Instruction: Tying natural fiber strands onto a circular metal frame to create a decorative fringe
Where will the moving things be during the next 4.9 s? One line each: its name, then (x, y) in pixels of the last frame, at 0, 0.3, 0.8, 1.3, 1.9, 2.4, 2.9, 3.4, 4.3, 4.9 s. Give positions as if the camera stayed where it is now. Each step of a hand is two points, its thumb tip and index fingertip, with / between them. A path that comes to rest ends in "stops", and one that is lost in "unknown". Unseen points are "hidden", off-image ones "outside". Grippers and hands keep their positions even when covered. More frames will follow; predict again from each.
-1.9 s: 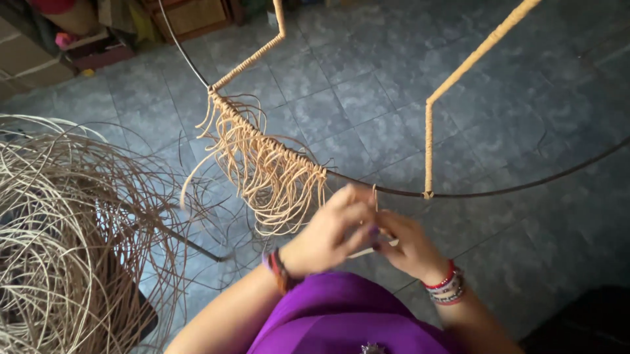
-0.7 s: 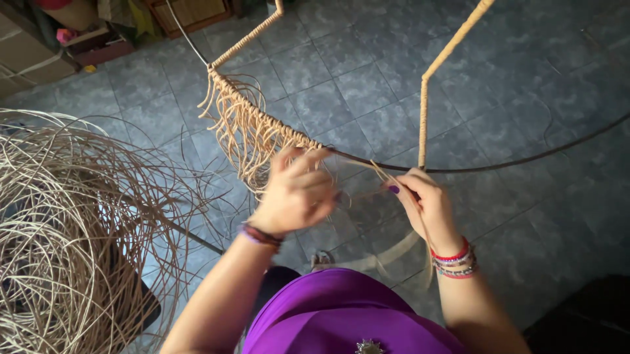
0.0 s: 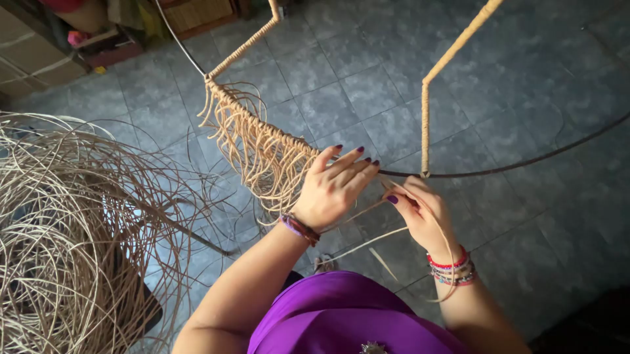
tan fiber strand: (386, 189) (376, 181) (382, 186) (381, 188) (366, 207) (340, 202) (354, 188) (352, 182) (299, 202) (291, 189)
left hand: (368, 178)/(372, 171) (265, 168)/(269, 167) (271, 176)/(280, 163) (255, 185)/(264, 176) (336, 208)/(349, 186) (324, 152)/(326, 185) (354, 123)/(339, 145) (336, 106)/(330, 131) (279, 207)/(281, 234) (269, 199)/(274, 220)
right hand: (391, 194)/(386, 199) (387, 197)/(382, 202) (392, 199)/(385, 205) (391, 199)/(385, 206) (377, 212)/(369, 212) (359, 217)/(360, 209) (360, 208)/(348, 222) (360, 233)/(352, 245) (337, 213)/(336, 198) (355, 203)/(360, 203)

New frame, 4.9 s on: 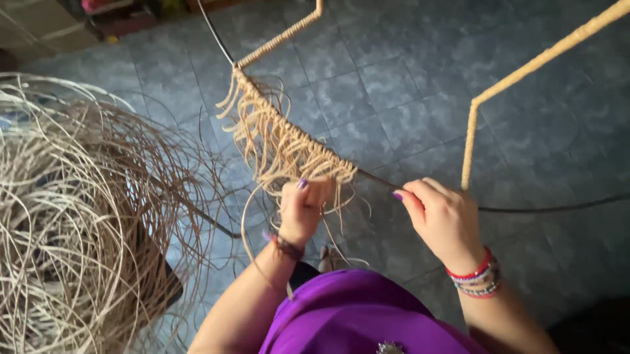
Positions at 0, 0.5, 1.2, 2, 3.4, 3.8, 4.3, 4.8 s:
tan fiber strand: (340, 179) (383, 193) hidden hidden hidden hidden hidden hidden
tan fiber strand: hidden hidden hidden (128, 260) (217, 319) (195, 242) (245, 320) (151, 256)
left hand: (311, 187)/(313, 208) (334, 232)/(368, 212) (116, 320)/(118, 300) (101, 290)/(105, 276) (90, 271)/(103, 273) (238, 326)/(252, 300) (121, 247)/(161, 236) (68, 243)/(121, 219)
right hand: (401, 197)/(406, 198) (405, 206)/(399, 189) (137, 320)/(110, 316) (153, 232)/(142, 231) (259, 247)/(249, 249) (229, 265)/(234, 289) (275, 247)/(260, 241) (272, 256)/(266, 268)

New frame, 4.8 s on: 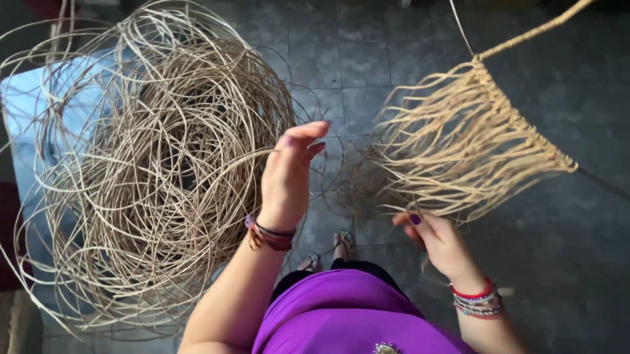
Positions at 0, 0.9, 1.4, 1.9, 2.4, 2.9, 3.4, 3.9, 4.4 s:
tan fiber strand: (320, 182) (405, 225) (392, 244) (465, 257) (414, 257) (453, 257) (311, 220) (253, 214) (278, 210)
left hand: (293, 146)/(328, 140) (436, 249)/(446, 256) (466, 292)/(483, 296) (490, 338)/(480, 314) (496, 251)/(503, 270) (391, 208)/(399, 230) (235, 237)/(251, 239) (188, 225)/(210, 222) (226, 209)/(244, 212)
right hand: (406, 217)/(393, 226) (453, 283)/(442, 289) (450, 301)/(436, 303) (519, 303)/(500, 314) (539, 293)/(524, 281) (523, 260)/(510, 267) (411, 219)/(406, 230) (336, 207)/(332, 218) (334, 206)/(327, 217)

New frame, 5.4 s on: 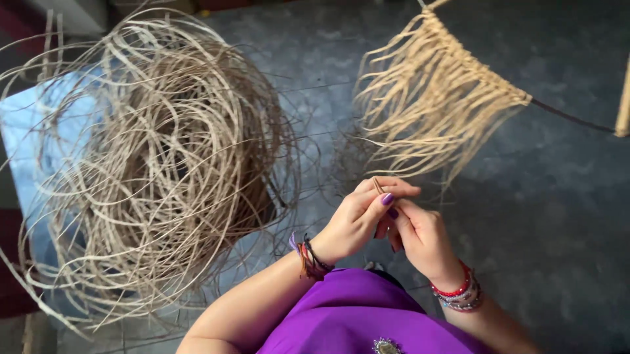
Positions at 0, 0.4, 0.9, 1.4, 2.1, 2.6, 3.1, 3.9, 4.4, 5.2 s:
tan fiber strand: (382, 197) (442, 185) (528, 198) (532, 212) (541, 142) (487, 169) (475, 164) (568, 119) (512, 158) (560, 150)
left hand: (385, 194)/(410, 188) (372, 130)/(398, 127) (530, 231)/(537, 205) (513, 224)/(528, 169) (506, 186)/(518, 163) (481, 183)/(504, 139) (427, 136)/(437, 137) (501, 148)/(510, 127) (501, 141)/(496, 130) (552, 132)/(562, 119)
right hand: (392, 207)/(380, 226) (499, 226)/(489, 224) (546, 224)/(541, 230) (561, 218)/(553, 222) (522, 179)/(513, 179) (499, 174)/(495, 177) (522, 194)/(508, 198) (628, 142)/(610, 130) (536, 112)/(541, 99) (554, 154)/(566, 145)

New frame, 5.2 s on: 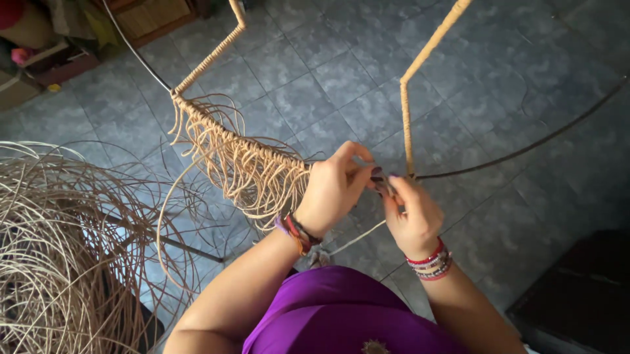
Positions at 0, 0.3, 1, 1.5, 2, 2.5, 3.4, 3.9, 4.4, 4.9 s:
tan fiber strand: (384, 187) (369, 180) (367, 175) (361, 170) (370, 167) (370, 165) (350, 171) (338, 173) (335, 174) (309, 186)
left hand: (369, 172)/(371, 158) (359, 200)/(365, 193) (340, 219)/(352, 215) (378, 186)/(375, 205) (382, 211)/(374, 229) (388, 205)/(391, 216) (334, 219)/(331, 225) (305, 232)/(295, 228) (283, 229)/(291, 208) (291, 159)/(302, 185)
right hand: (385, 187)/(389, 178) (381, 194)/(378, 190) (372, 181)/(371, 177) (374, 175)/(369, 173) (381, 166)/(373, 167) (385, 165)/(378, 166) (359, 179)/(355, 174) (345, 182)/(340, 177) (344, 187)/(339, 181) (335, 199)/(334, 188)

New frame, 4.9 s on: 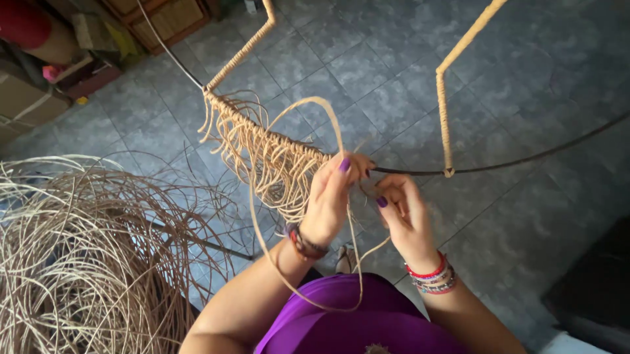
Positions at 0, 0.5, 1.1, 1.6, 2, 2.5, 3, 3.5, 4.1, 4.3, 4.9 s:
tan fiber strand: (359, 187) (373, 178) (375, 166) (352, 173) (332, 182) (319, 173) (308, 218) hidden hidden hidden hidden
left hand: (346, 163)/(356, 188) (364, 115)/(351, 144) (350, 89)/(344, 118) (343, 197)/(354, 220) (310, 202)/(310, 228) (292, 188)/(295, 207) (322, 238)/(313, 254) (238, 282)/(242, 267) outside outside outside/(80, 349)
right hand: (382, 199)/(380, 187) (383, 196)/(379, 193) (381, 210)/(372, 216) (364, 223)/(361, 202) (360, 176)/(365, 175) (366, 172)/(373, 173) (397, 153)/(393, 143) (278, 289)/(254, 266) outside/(105, 352) (145, 319)/(117, 314) (115, 320)/(80, 330)

